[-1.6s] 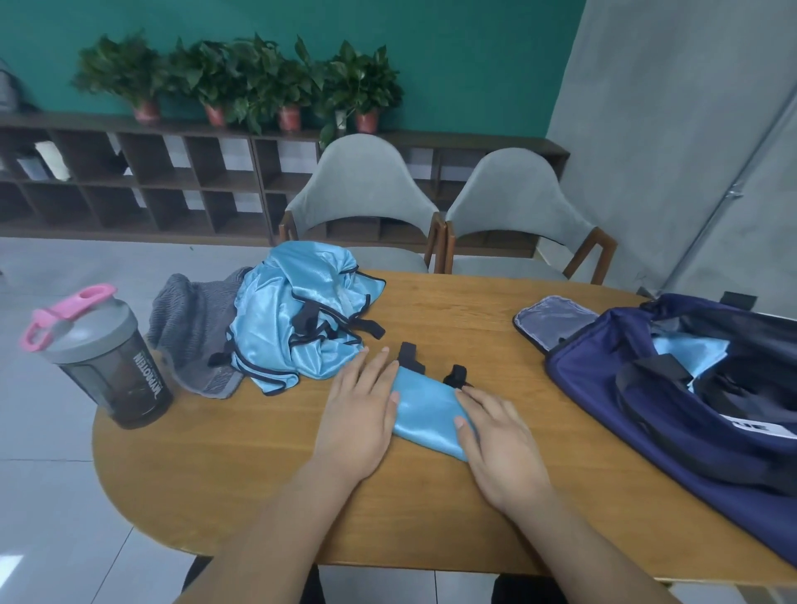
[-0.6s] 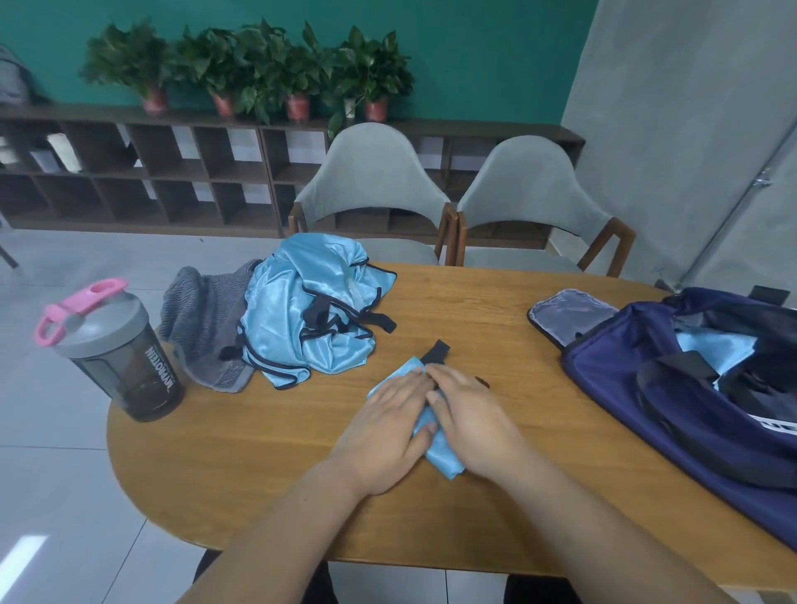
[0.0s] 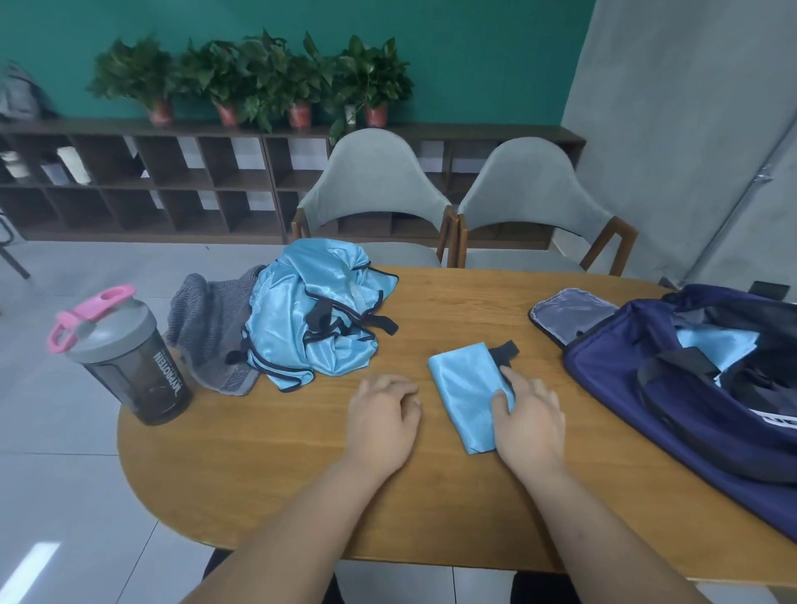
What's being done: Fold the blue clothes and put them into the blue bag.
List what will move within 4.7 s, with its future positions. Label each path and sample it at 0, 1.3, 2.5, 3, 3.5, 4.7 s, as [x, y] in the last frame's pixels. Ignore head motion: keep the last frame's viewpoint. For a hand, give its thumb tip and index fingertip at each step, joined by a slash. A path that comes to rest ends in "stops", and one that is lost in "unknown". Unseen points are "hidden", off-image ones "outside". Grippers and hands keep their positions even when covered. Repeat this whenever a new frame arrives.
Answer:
folded light blue vest: [473, 396] [582, 389] [694, 355] [688, 354] [686, 342] [697, 341]
left hand: [415, 397]/[418, 384] [594, 355]/[577, 346] [685, 365]/[685, 356] [694, 368]/[704, 339] [701, 372]/[723, 339] [700, 375]/[725, 344]
right hand: [502, 392]/[505, 370] [626, 375]/[603, 374] [744, 331]/[742, 333] [736, 368]/[765, 372] [715, 328]/[721, 349] [702, 342]/[697, 320]

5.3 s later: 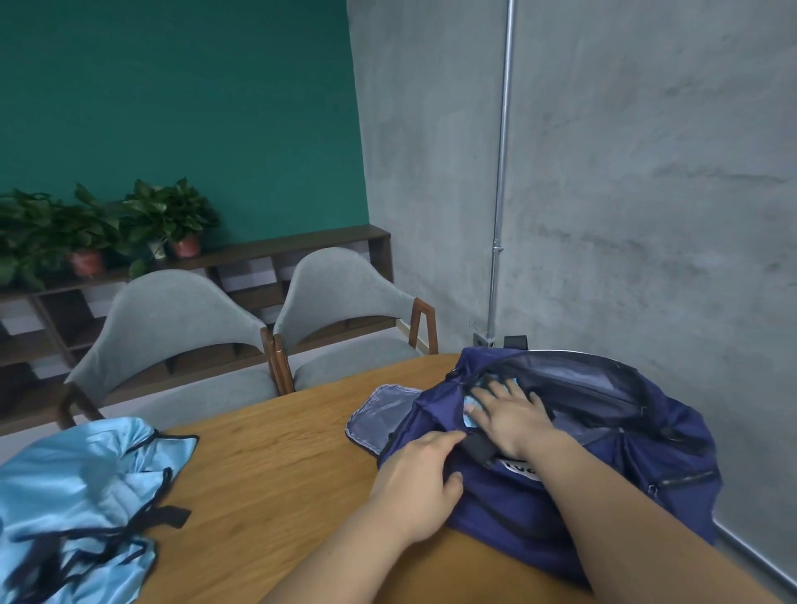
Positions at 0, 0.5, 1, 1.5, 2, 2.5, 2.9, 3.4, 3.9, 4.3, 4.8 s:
folded light blue vest: [479, 406] [508, 393] stops
light blue vest with black trim: [100, 501] [100, 501] [100, 501] [100, 501] [100, 501] [108, 514] [131, 505] [189, 489] [213, 505] [206, 507] [215, 504]
left hand: [460, 469]/[464, 423] [373, 466]/[374, 433] [175, 566]/[175, 518] outside outside outside/[19, 601] outside outside [180, 599]/[186, 564] outside outside/[46, 597]
right hand: [472, 405]/[472, 386] [405, 385]/[408, 375] [193, 501]/[198, 467] outside/[100, 559] outside/[65, 548] [109, 589]/[104, 576] [199, 534]/[185, 530] [299, 494]/[287, 489] [303, 493]/[297, 505] [253, 526]/[263, 496] [342, 501]/[326, 477]

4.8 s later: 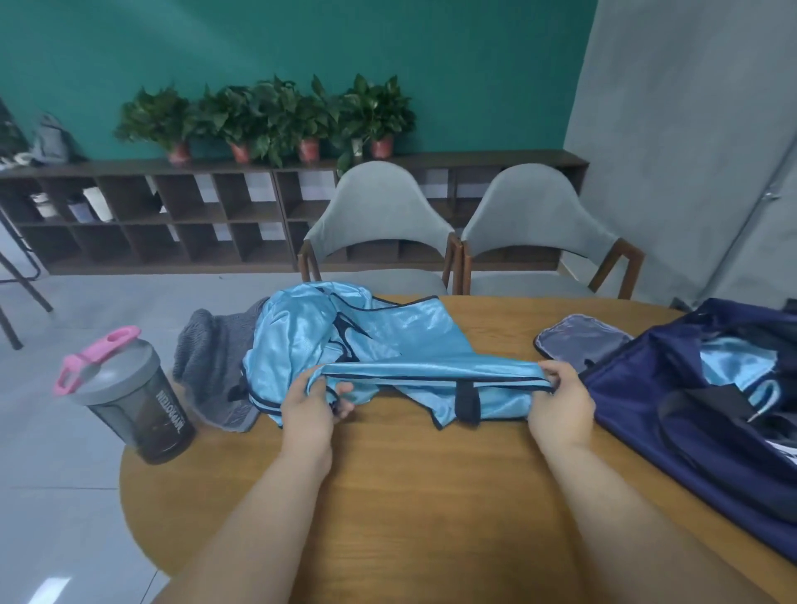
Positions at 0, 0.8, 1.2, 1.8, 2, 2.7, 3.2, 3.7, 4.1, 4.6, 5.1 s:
light blue vest with black trim: [423, 357] [479, 318] [465, 331] [469, 448] [466, 443] [494, 416] [468, 388] [451, 373] [447, 380] [450, 373] [456, 378]
left hand: [322, 384]/[331, 368] [306, 177]/[316, 163] [344, 105]/[348, 79] [399, 393]/[377, 358] [402, 429]/[387, 405] [404, 410]/[400, 390] [431, 427]/[414, 384] [384, 418]/[388, 388] [455, 480]/[442, 420] [390, 417]/[398, 411] [396, 433]/[394, 396]
right hand: [544, 395]/[534, 369] [638, 195]/[631, 153] [657, 162]/[640, 104] [478, 415]/[471, 370] [465, 429]/[468, 398] [430, 401]/[425, 368] [422, 327]/[425, 315] [473, 381]/[474, 382] [455, 452]/[444, 424] [492, 430]/[491, 416] [512, 428]/[510, 405]

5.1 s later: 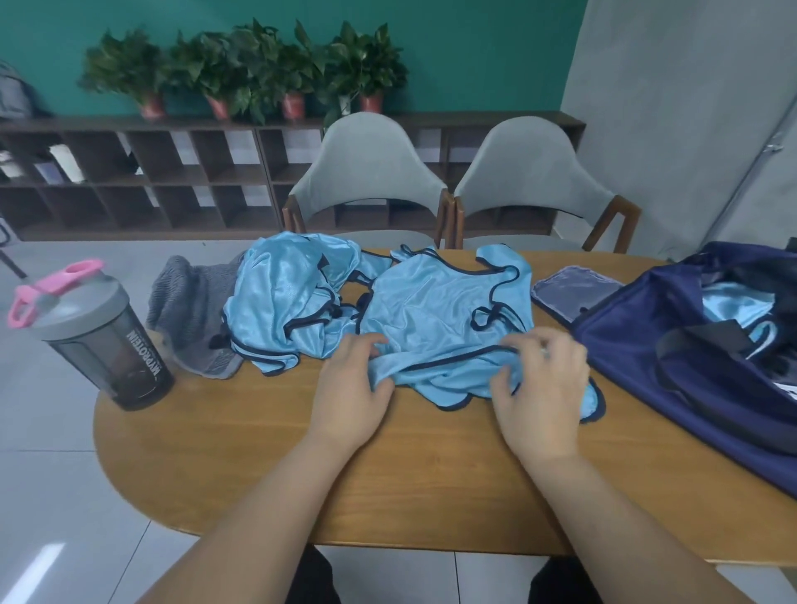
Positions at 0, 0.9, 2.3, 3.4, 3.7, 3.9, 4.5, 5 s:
light blue vest with black trim: [448, 326] [460, 347] [455, 353] [453, 336] [456, 335] [458, 334] [475, 277] [493, 173]
left hand: [386, 377]/[384, 339] [367, 348]/[360, 343] [413, 385]/[404, 391] [320, 344]/[322, 338] [319, 344]/[320, 338] [320, 341]/[321, 340] [317, 223]/[317, 228] [300, 58]/[300, 63]
right hand: [507, 368]/[505, 345] [423, 378]/[405, 364] [411, 377]/[417, 379] [583, 382]/[577, 348] [599, 364]/[595, 348] [596, 362]/[603, 344] [649, 239]/[648, 241] [749, 40]/[726, 34]

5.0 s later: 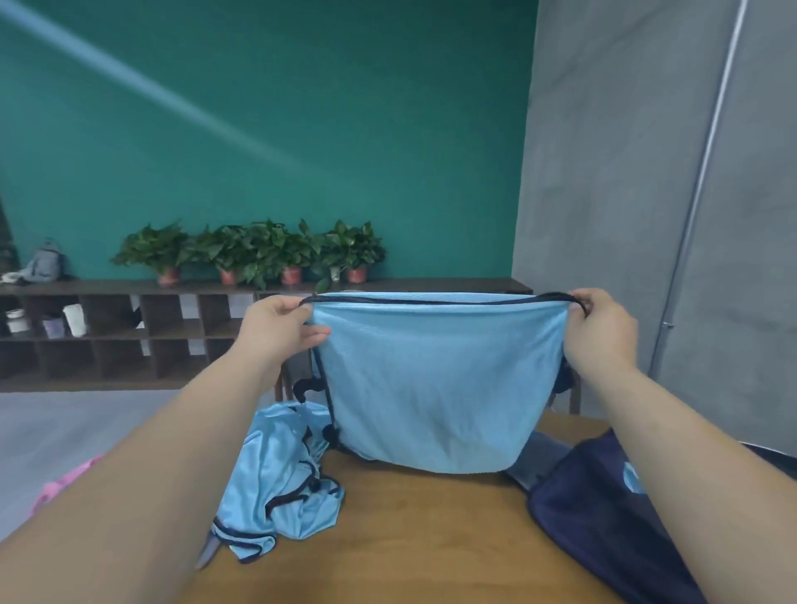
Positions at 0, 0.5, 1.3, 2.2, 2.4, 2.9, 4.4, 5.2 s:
light blue vest with black trim: [438, 380] [435, 364] [423, 363] [416, 311] [421, 321] [433, 324] [410, 476] [410, 502]
left hand: [307, 308]/[306, 308] [303, 245]/[301, 250] [281, 232]/[276, 246] [240, 169]/[247, 171] [244, 175]/[252, 178] [227, 161]/[235, 164] [282, 537]/[290, 525] [254, 574]/[267, 561]
right hand: [582, 306]/[571, 298] [588, 252]/[582, 252] [550, 225]/[549, 231] [606, 169]/[601, 171] [612, 179]/[608, 176] [651, 166]/[644, 158] [548, 532]/[546, 523] [588, 561]/[585, 552]

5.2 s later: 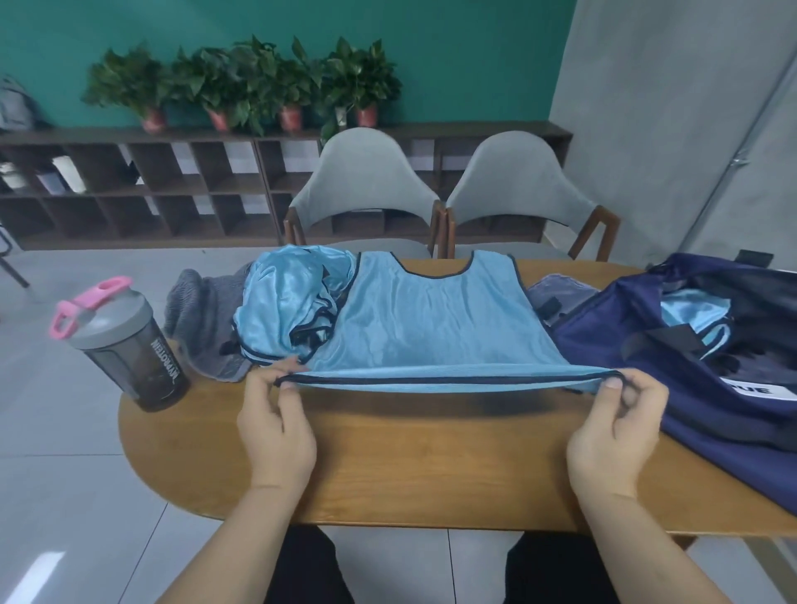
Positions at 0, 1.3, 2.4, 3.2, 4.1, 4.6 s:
light blue vest with black trim: [436, 328] [435, 403] [445, 421] [442, 411] [439, 440] [444, 439]
left hand: [283, 385]/[295, 375] [309, 377]/[299, 403] [330, 396]/[328, 367] [347, 381]/[335, 345] [331, 353]/[342, 352] [339, 342]/[324, 330]
right hand: [615, 381]/[618, 372] [575, 372]/[578, 361] [578, 393]/[563, 373] [536, 375]/[541, 348] [556, 384]/[541, 363] [547, 353]/[558, 344]

